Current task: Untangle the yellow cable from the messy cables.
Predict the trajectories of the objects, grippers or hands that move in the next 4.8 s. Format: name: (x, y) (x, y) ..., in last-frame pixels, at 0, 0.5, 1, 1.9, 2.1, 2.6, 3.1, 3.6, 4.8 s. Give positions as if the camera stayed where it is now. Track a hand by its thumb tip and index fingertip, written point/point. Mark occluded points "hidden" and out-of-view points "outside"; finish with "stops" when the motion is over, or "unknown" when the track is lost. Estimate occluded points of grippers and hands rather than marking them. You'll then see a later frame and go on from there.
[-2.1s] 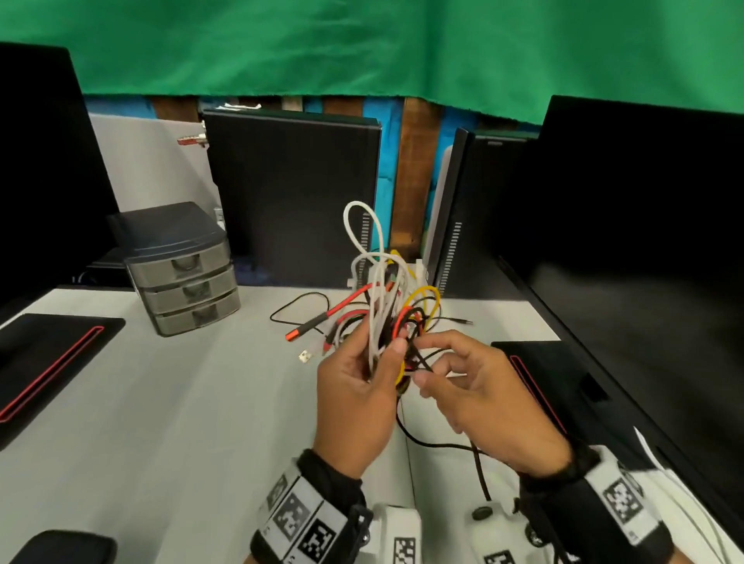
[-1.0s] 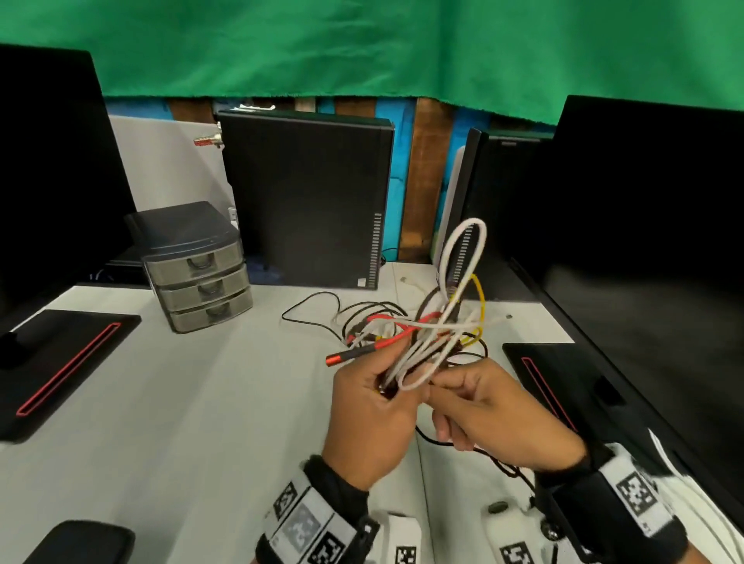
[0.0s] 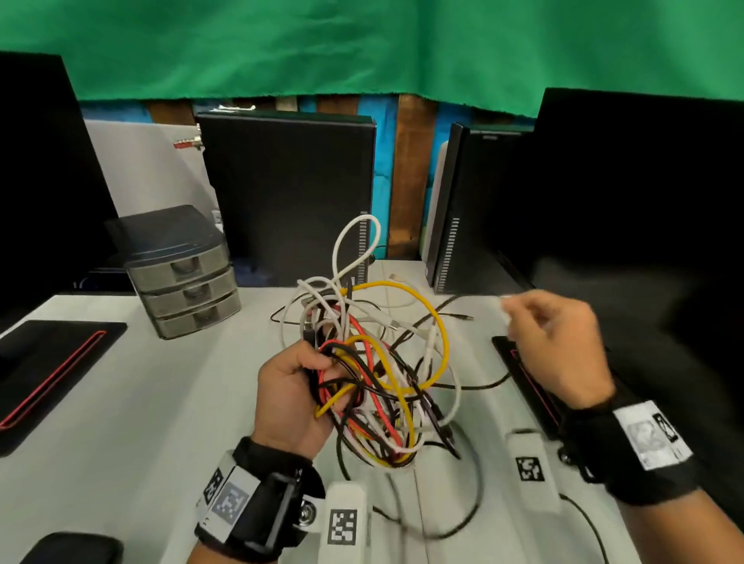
tangled bundle of cables: (370, 366) (373, 370) (354, 371) (378, 394) (379, 391) (364, 380) (370, 387) (352, 376) (300, 352)
left hand: (335, 352)/(333, 356) (345, 361)/(356, 332) (317, 358)/(329, 349) (349, 363)/(370, 351) (340, 366)/(355, 349) (328, 361)/(320, 368) (331, 360)/(321, 385) (315, 352)/(312, 367) (256, 341)/(305, 330)
right hand: (508, 302)/(501, 312) (423, 365)/(409, 366) (429, 349)/(410, 308) (399, 376)/(369, 368) (428, 346)/(423, 361) (403, 366)/(380, 362) (405, 413)/(403, 425) (427, 359)/(421, 361) (465, 345)/(457, 324)

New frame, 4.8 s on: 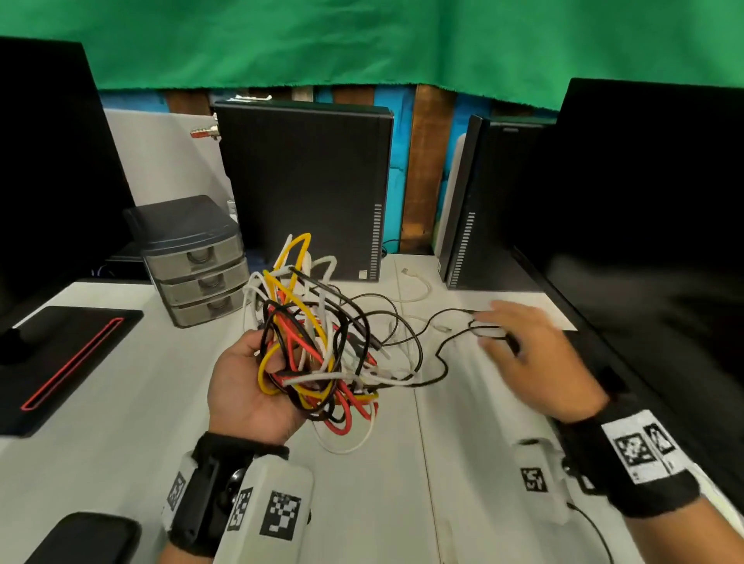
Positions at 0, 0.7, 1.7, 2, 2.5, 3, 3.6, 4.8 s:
tangled bundle of cables: (316, 343) (348, 307) (375, 312) (377, 307) (378, 306) (375, 298) (376, 318) (386, 346)
left hand: (272, 331)/(321, 321) (298, 298)/(323, 275) (325, 308)/(369, 293) (381, 315)/(384, 291) (403, 340)/(394, 291) (407, 352)/(393, 284) (411, 368)/(403, 303) (402, 338)/(403, 314)
right hand: (482, 341)/(473, 319) (433, 365)/(416, 362) (442, 356)/(422, 346) (415, 363)/(405, 360) (436, 336)/(431, 340) (479, 351)/(464, 318) (466, 339)/(467, 325) (438, 336)/(436, 354)

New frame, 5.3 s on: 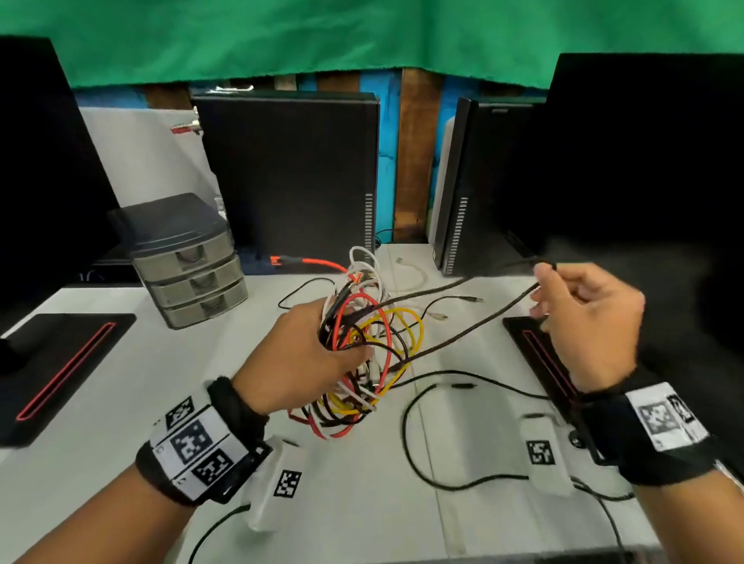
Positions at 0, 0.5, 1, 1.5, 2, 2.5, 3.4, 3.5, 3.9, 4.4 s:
tangled bundle of cables: (363, 349) (371, 356) (344, 331) (375, 353) (361, 334) (373, 337) (368, 355) (367, 351) (370, 361) (368, 359)
left hand: (375, 346)/(372, 320) (382, 350)/(387, 324) (344, 313)/(347, 290) (379, 350)/(381, 321) (360, 315)/(364, 293) (378, 326)/(381, 301) (373, 329)/(380, 305) (370, 327)/(377, 303) (374, 340)/(383, 317) (371, 336)/(381, 321)
right hand: (544, 265)/(538, 275) (436, 329)/(438, 361) (450, 314)/(436, 339) (439, 337)/(439, 359) (444, 312)/(428, 323) (421, 331)/(411, 330) (425, 340)/(414, 322) (424, 339)/(423, 310) (465, 299)/(453, 325) (421, 340)/(408, 345)

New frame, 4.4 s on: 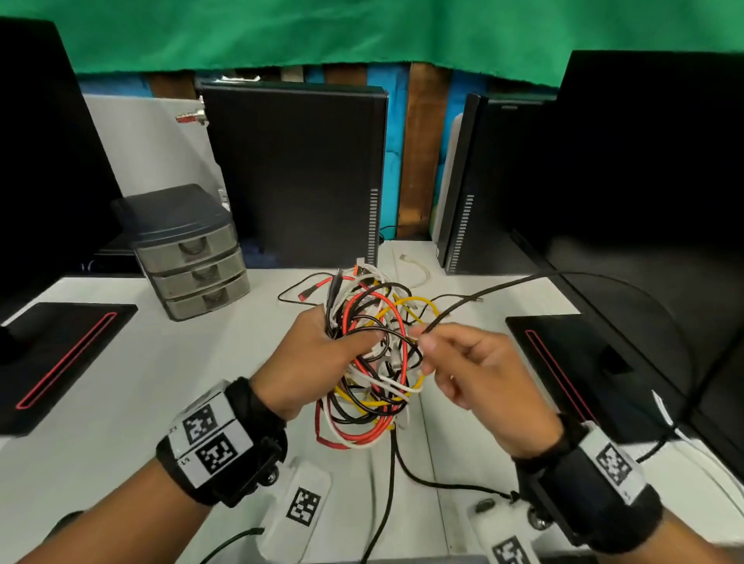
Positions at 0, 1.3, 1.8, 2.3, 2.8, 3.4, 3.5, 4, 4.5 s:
tangled bundle of cables: (372, 355) (370, 350) (386, 357) (368, 347) (380, 346) (381, 384) (383, 383) (393, 392) (397, 390)
left hand: (376, 331)/(387, 316) (374, 320)/(382, 300) (398, 343)/(402, 312) (378, 323)/(383, 295) (383, 334)/(388, 302) (393, 375)/(392, 350) (391, 374)/(393, 347) (402, 396)/(407, 339) (391, 389)/(404, 348)
right hand: (426, 336)/(413, 342) (442, 324)/(434, 315) (446, 322)/(444, 346) (454, 306)/(447, 319) (423, 333)/(431, 372) (576, 251)/(568, 272) (566, 257)/(579, 275) (435, 340)/(427, 339) (495, 290)/(490, 291)

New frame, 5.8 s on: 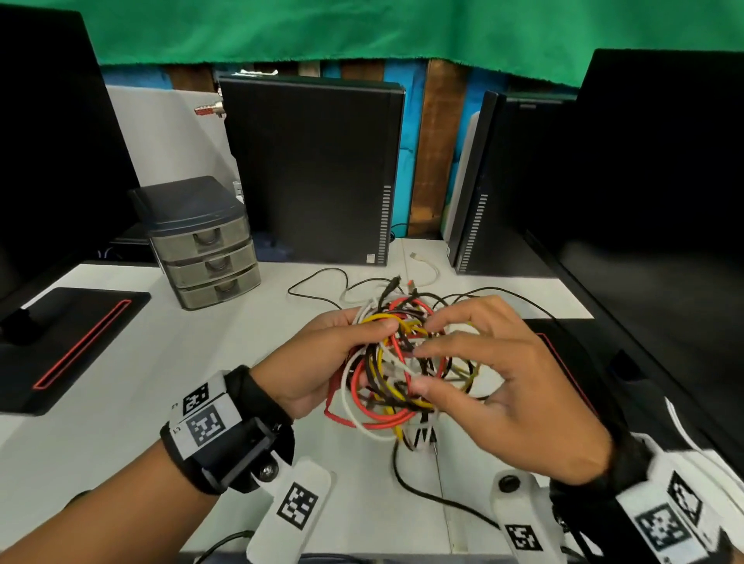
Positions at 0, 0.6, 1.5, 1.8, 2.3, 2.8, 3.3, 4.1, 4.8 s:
tangled bundle of cables: (393, 363) (389, 347) (391, 360) (394, 350) (393, 348) (391, 331) (367, 312) (292, 274) (288, 283)
left hand: (398, 327)/(411, 329) (400, 348)/(403, 326) (404, 356)/(409, 333) (407, 352)/(404, 319) (400, 356)/(407, 318) (398, 340)/(400, 318) (373, 316)/(362, 275) (281, 256)/(267, 222) (277, 272)/(269, 252)
right hand: (415, 384)/(410, 353) (431, 373)/(419, 324) (430, 360)/(417, 347) (442, 340)/(435, 340) (431, 381)/(404, 366) (415, 378)/(412, 366) (404, 377)/(413, 398) (492, 327)/(514, 346) (590, 261)/(593, 235)

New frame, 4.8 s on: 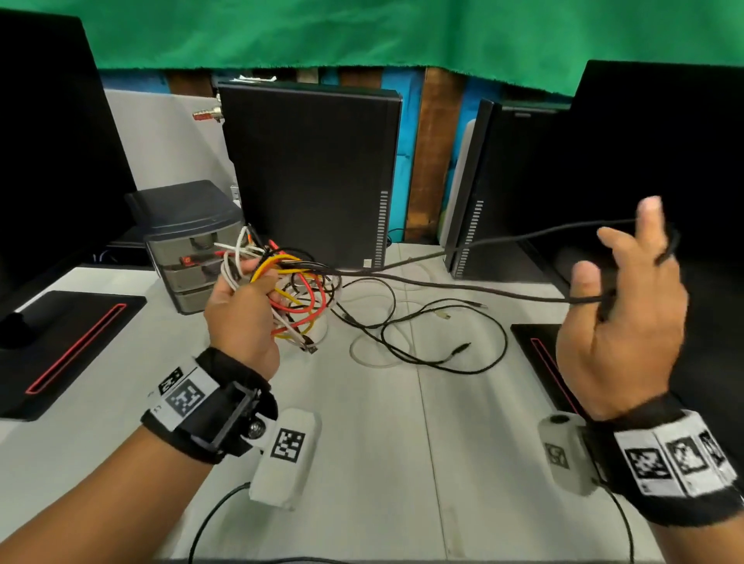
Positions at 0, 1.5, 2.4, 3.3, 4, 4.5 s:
tangled bundle of cables: (285, 288) (381, 333) (282, 269) (230, 252) (364, 324) (360, 321)
left hand: (273, 276)/(266, 257) (379, 306)/(373, 329) (254, 229)/(262, 238) (196, 216)/(237, 219) (357, 291)/(354, 307) (345, 280)/(342, 298)
right hand: (583, 268)/(586, 243) (404, 364)/(399, 368) (500, 347)/(498, 330) (559, 330)/(575, 357) (412, 348)/(423, 350) (402, 382)/(409, 398)

